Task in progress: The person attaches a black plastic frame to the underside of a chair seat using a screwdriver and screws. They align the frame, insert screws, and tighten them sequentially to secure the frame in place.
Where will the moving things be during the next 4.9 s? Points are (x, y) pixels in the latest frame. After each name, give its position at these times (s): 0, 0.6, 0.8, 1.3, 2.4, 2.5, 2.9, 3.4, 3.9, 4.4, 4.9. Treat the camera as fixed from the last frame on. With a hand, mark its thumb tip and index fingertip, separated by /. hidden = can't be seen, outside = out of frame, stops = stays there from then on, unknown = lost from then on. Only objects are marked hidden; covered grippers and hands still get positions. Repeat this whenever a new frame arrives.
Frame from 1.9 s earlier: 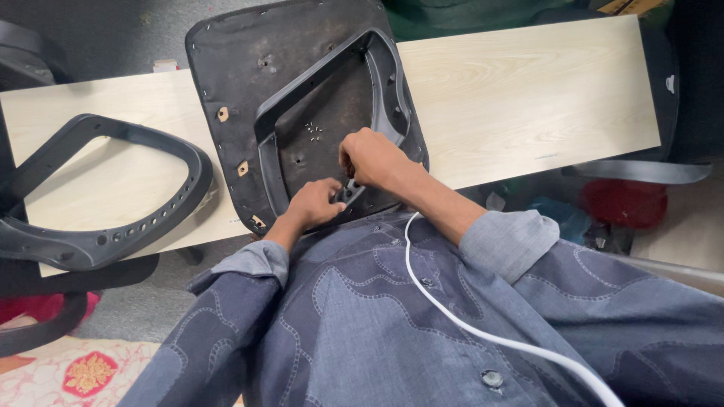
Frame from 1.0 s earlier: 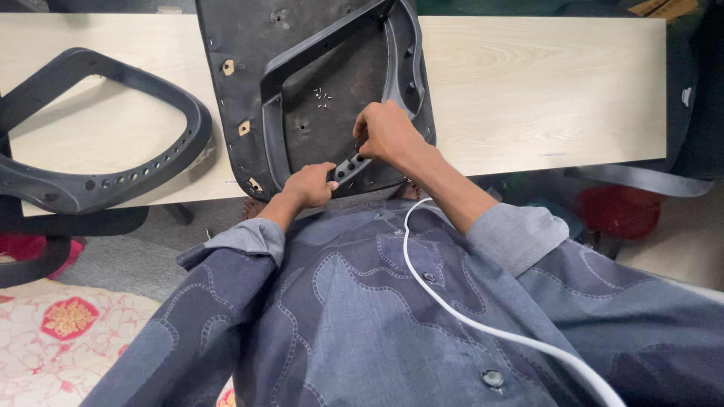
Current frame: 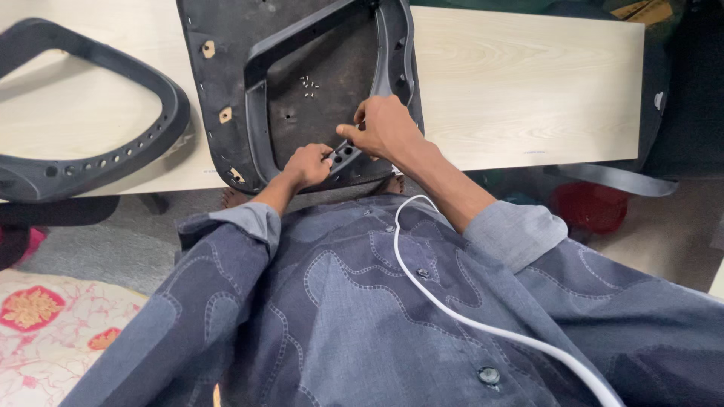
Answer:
right hand: (344, 131)/(363, 125) (351, 147)/(355, 129) (351, 139)/(356, 125) (367, 141)/(351, 136) (359, 147)/(348, 125) (352, 144)/(362, 126) (361, 148)/(356, 131) (360, 142)/(363, 130) (357, 133)/(362, 132) (359, 140)/(368, 125) (360, 143)/(370, 123)

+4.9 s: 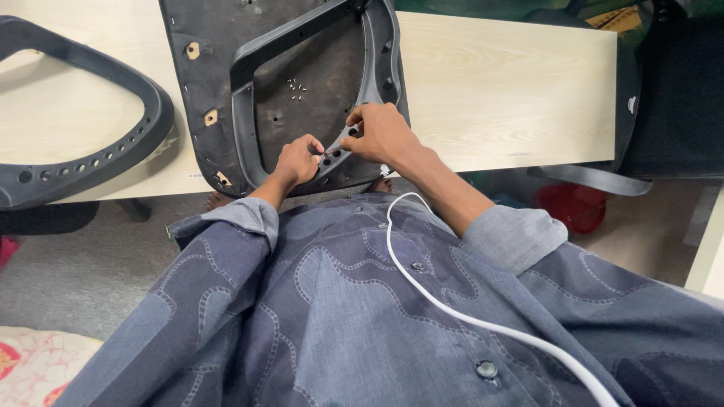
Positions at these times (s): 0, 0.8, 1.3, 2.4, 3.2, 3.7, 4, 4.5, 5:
screwdriver with dark red handle: (350, 135) (346, 145) (340, 134) (336, 129) (335, 130) (337, 128) stops
left hand: (319, 159)/(318, 150) (319, 158)/(320, 152) (322, 161)/(320, 150) (327, 173)/(317, 146) stops
right hand: (344, 142)/(353, 122) (352, 133)/(355, 136) (337, 137)/(346, 119) (340, 137)/(336, 116) (339, 139)/(331, 121) (340, 137)/(336, 116) (328, 136)/(342, 117) (342, 141)/(332, 115) (347, 136)/(340, 112)

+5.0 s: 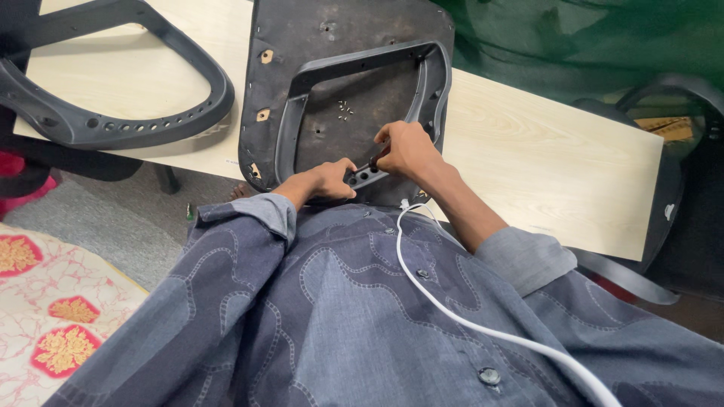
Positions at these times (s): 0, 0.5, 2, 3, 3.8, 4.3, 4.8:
screwdriver with dark red handle: (378, 156) (378, 157) (376, 155) (377, 157) (382, 162) (390, 158) (401, 161)
left hand: (351, 196)/(352, 168) (351, 195)/(351, 170) (350, 196)/(349, 171) (346, 195)/(345, 172) (347, 194)/(345, 173) (343, 183)/(342, 176) (346, 171)/(348, 172)
right hand: (382, 162)/(380, 141) (383, 163)/(385, 148) (370, 164)/(374, 139) (378, 165)/(376, 146) (383, 170)/(379, 156) (395, 164)/(392, 148) (404, 167)/(405, 152)

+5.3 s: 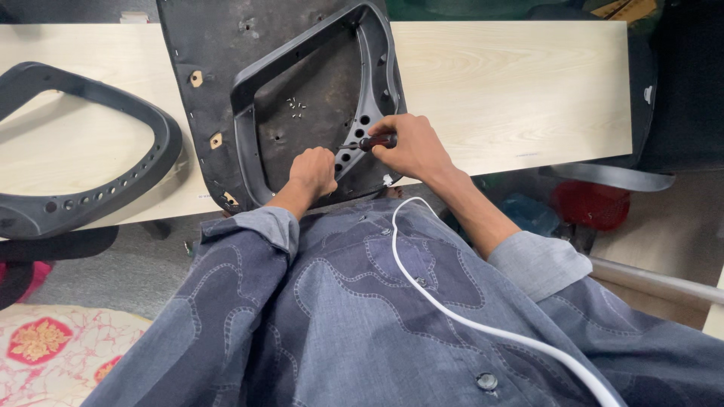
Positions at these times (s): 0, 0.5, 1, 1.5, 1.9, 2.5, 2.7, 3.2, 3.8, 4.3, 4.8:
left hand: (326, 176)/(324, 170) (333, 176)/(334, 165) (332, 176)/(335, 171) (326, 183)/(326, 178) (334, 173)/(323, 172) (327, 173)/(330, 168) (329, 172)/(334, 167) (325, 177)/(321, 178) (289, 141)/(295, 150) (293, 126)/(292, 131) (283, 140)/(281, 138)

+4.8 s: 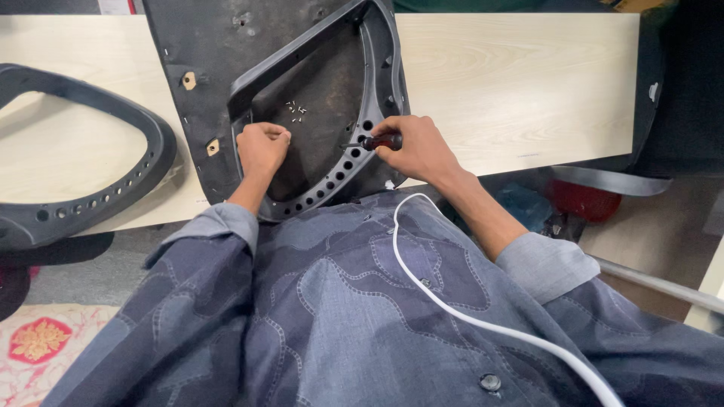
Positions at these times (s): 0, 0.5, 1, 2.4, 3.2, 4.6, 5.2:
black plastic armrest frame: (318, 107) (321, 99) (317, 99) (279, 96) (280, 94) (279, 90) (281, 81)
screwdriver with dark red handle: (378, 141) (362, 142) (364, 142) (348, 158) (314, 168) (291, 174) (300, 167)
left hand: (286, 134)/(284, 132) (247, 158)/(237, 166) (272, 149)/(264, 161) (298, 178)/(286, 204) (300, 179)/(288, 206) (314, 181)/(307, 175) (313, 181)/(307, 170)
right hand: (380, 150)/(375, 133) (356, 150)/(357, 135) (358, 150)/(358, 133) (337, 170)/(337, 153) (314, 177)/(309, 167) (307, 183)/(293, 180) (306, 176)/(306, 163)

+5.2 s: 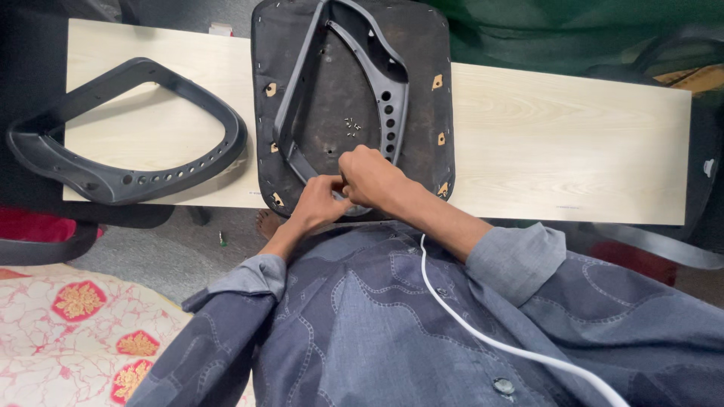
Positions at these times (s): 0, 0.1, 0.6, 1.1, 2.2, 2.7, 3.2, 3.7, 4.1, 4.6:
left hand: (353, 198)/(348, 188) (352, 199)/(349, 186) (350, 199)/(352, 183) (359, 197)/(354, 188) (360, 197)/(354, 185) (368, 202)/(354, 187) (357, 198)/(354, 184) (359, 199)/(353, 189) (353, 195)/(349, 185) (361, 199)/(351, 188)

